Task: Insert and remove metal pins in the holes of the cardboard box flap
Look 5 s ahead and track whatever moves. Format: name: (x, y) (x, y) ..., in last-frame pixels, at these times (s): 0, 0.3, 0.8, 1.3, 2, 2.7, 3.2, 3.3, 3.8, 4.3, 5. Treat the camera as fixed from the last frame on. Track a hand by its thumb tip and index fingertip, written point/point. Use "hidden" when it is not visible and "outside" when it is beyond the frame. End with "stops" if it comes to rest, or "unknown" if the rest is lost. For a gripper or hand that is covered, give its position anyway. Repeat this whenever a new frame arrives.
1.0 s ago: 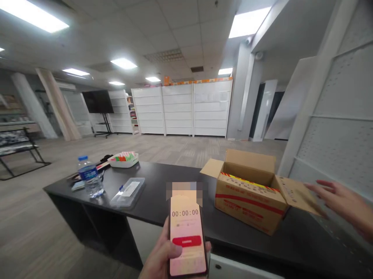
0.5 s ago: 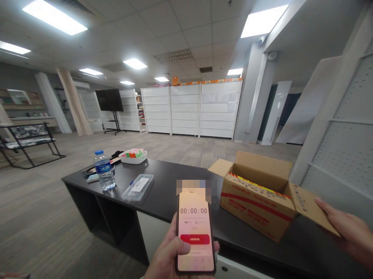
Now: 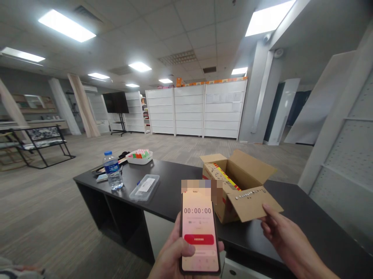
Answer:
black smartphone: (198, 232) (204, 231) (218, 231) (242, 233) (254, 229) (249, 223) (240, 220) (240, 220) (210, 219) (189, 222) (171, 197)
open cardboard box: (234, 188) (233, 188) (241, 181) stops
left hand: (196, 251)/(192, 208) (200, 251)/(195, 205) (212, 250)/(204, 202) (232, 256)/(217, 201) (260, 272)/(213, 198) (260, 268)/(209, 196) (246, 260)/(203, 195) (244, 260)/(203, 195) (192, 202)/(212, 200) (179, 206)/(194, 205) (172, 188)/(168, 190)
right hand: (255, 206)/(256, 211) (242, 211)/(237, 224) (287, 228)/(286, 243) (274, 231)/(274, 243) (273, 232)/(274, 243) (272, 232)/(274, 244) (272, 231)/(274, 244) (273, 232)/(274, 245) (271, 232)/(274, 247) stops

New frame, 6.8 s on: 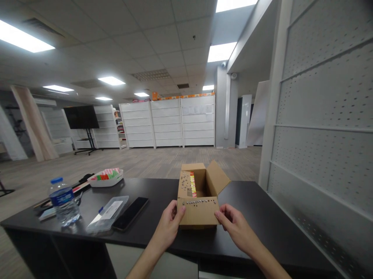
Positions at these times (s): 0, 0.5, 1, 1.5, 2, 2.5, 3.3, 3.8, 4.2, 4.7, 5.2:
open cardboard box: (199, 195) (205, 190) (205, 187) (205, 183) (204, 183) (203, 178) stops
left hand: (186, 207)/(187, 208) (189, 218)/(192, 217) (190, 215)/(191, 213) (189, 212)/(190, 206) (188, 209)/(188, 206) (190, 202)/(187, 208) (189, 201)/(188, 205) (189, 204)/(188, 209) stops
right hand: (215, 210)/(220, 219) (218, 224)/(223, 232) (219, 222)/(217, 221) (219, 218)/(216, 213) (218, 213)/(216, 212) (216, 207)/(216, 209) (209, 205)/(207, 205) (208, 200)/(207, 196) stops

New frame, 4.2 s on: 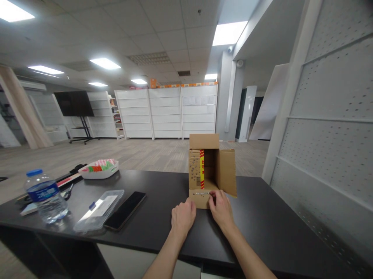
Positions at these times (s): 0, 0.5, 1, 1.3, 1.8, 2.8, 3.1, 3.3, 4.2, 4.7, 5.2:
thin metal pin: (212, 195) (212, 195) (213, 195) (212, 195) (211, 194) (212, 196) (213, 200) (216, 214) hidden hidden hidden
right hand: (213, 197)/(210, 195) (213, 196)/(210, 196) (213, 196)/(211, 196) (212, 195)/(212, 196) (211, 193)/(211, 197) (212, 197)/(210, 197) (215, 203)/(213, 203) (217, 215)/(215, 217) (214, 221)/(214, 225) (212, 209)/(210, 208) (206, 198)/(204, 193)

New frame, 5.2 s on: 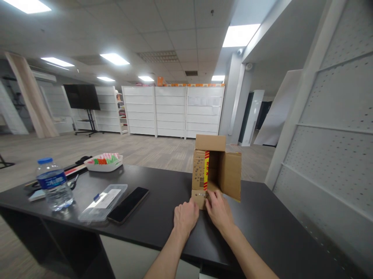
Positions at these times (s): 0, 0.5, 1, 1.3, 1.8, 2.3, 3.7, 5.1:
thin metal pin: (206, 196) (207, 196) (207, 195) (207, 194) (206, 192) (204, 190) (205, 217) (205, 220)
right hand: (209, 199)/(207, 194) (210, 197)/(208, 197) (209, 194)/(209, 195) (211, 194)/(208, 194) (210, 196)/(207, 194) (209, 192)/(206, 192) (209, 219)/(206, 221) (213, 196)/(211, 196)

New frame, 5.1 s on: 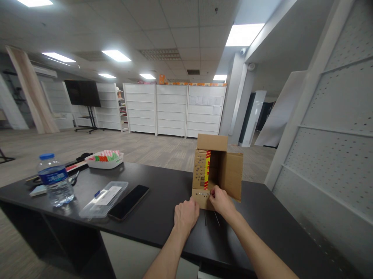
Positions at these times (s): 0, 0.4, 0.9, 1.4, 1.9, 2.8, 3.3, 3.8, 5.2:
thin metal pin: (217, 219) (217, 219) (217, 219) (217, 220) (218, 220) (209, 219) stops
thin metal pin: (210, 195) (209, 194) (209, 195) (210, 221) (207, 221) stops
right hand: (213, 195)/(212, 195) (213, 195)/(212, 195) (212, 195)/(212, 195) (214, 226)/(213, 230) (223, 227)/(219, 220) (219, 229)/(213, 220) (214, 200)/(210, 196) (210, 197)/(209, 196) (211, 194)/(211, 194)

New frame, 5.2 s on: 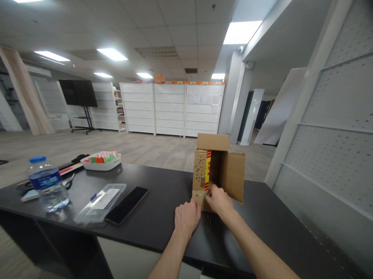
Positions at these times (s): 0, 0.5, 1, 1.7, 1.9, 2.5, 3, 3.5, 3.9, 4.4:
thin metal pin: (207, 195) (209, 195) (206, 194) (207, 192) (207, 190) (213, 224) (212, 223) hidden hidden hidden
right hand: (212, 195)/(211, 195) (213, 196)/(212, 197) (211, 195)/(210, 194) (212, 195)/(209, 193) (211, 192)/(209, 191) (216, 229)/(215, 233) (213, 230)/(209, 229) (213, 227)/(208, 228) (213, 221)/(208, 220) (209, 201)/(206, 197)

